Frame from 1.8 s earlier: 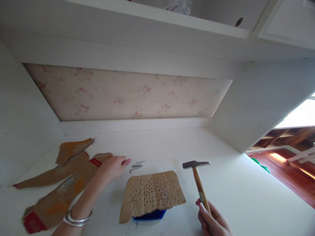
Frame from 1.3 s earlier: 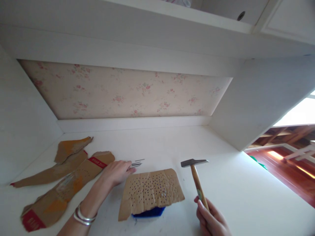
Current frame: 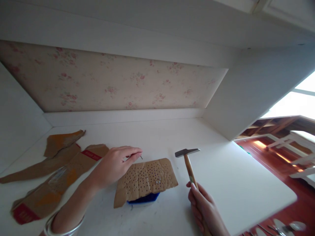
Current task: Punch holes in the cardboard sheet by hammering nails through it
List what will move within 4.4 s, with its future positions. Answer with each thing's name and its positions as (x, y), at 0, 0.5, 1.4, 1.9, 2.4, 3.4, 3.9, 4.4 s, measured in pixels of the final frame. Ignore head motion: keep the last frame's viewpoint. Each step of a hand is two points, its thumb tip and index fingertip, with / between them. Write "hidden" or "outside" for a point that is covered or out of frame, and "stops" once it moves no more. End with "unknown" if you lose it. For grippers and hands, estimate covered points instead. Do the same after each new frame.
perforated cardboard sheet: (146, 180) (146, 180) (146, 180) (146, 180) (146, 180) (149, 179) (152, 177) (152, 177)
thin steel nail: (141, 157) (158, 178) hidden hidden hidden hidden hidden hidden
left hand: (140, 154)/(143, 153) (158, 175)/(161, 176) (159, 167)/(162, 168) (160, 167)/(163, 168) (159, 168)/(162, 170) (160, 169)/(163, 171) stops
right hand: (191, 182)/(187, 185) (191, 182)/(189, 191) (190, 183)/(192, 197) (190, 183)/(192, 196) (190, 183)/(193, 195) (190, 182)/(192, 195) (190, 184)/(190, 193) (190, 184)/(188, 190)

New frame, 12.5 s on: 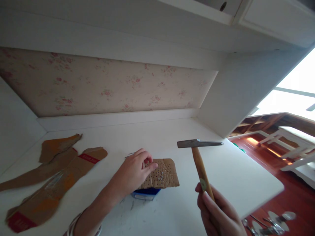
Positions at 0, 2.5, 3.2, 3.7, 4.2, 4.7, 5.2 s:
wooden-handled hammer: (204, 180) (191, 175) stops
thin steel nail: hidden hidden (132, 150) (149, 165) (152, 170) (152, 172) (152, 173)
right hand: (203, 190)/(197, 193) (187, 174)/(189, 187) stops

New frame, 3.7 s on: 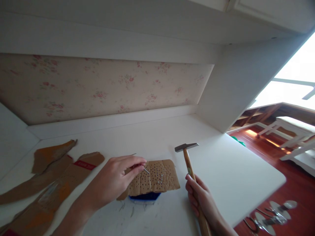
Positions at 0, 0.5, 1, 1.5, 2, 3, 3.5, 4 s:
thin steel nail: (146, 170) (150, 175) (150, 177) (150, 178) (151, 178) (150, 179) (151, 180) hidden
left hand: (143, 168)/(147, 164) (148, 172)/(153, 170) (149, 172)/(154, 172) (148, 172)/(155, 174) (150, 174)/(156, 176) (151, 172)/(153, 172) (152, 173)/(157, 170) (159, 167)/(161, 167)

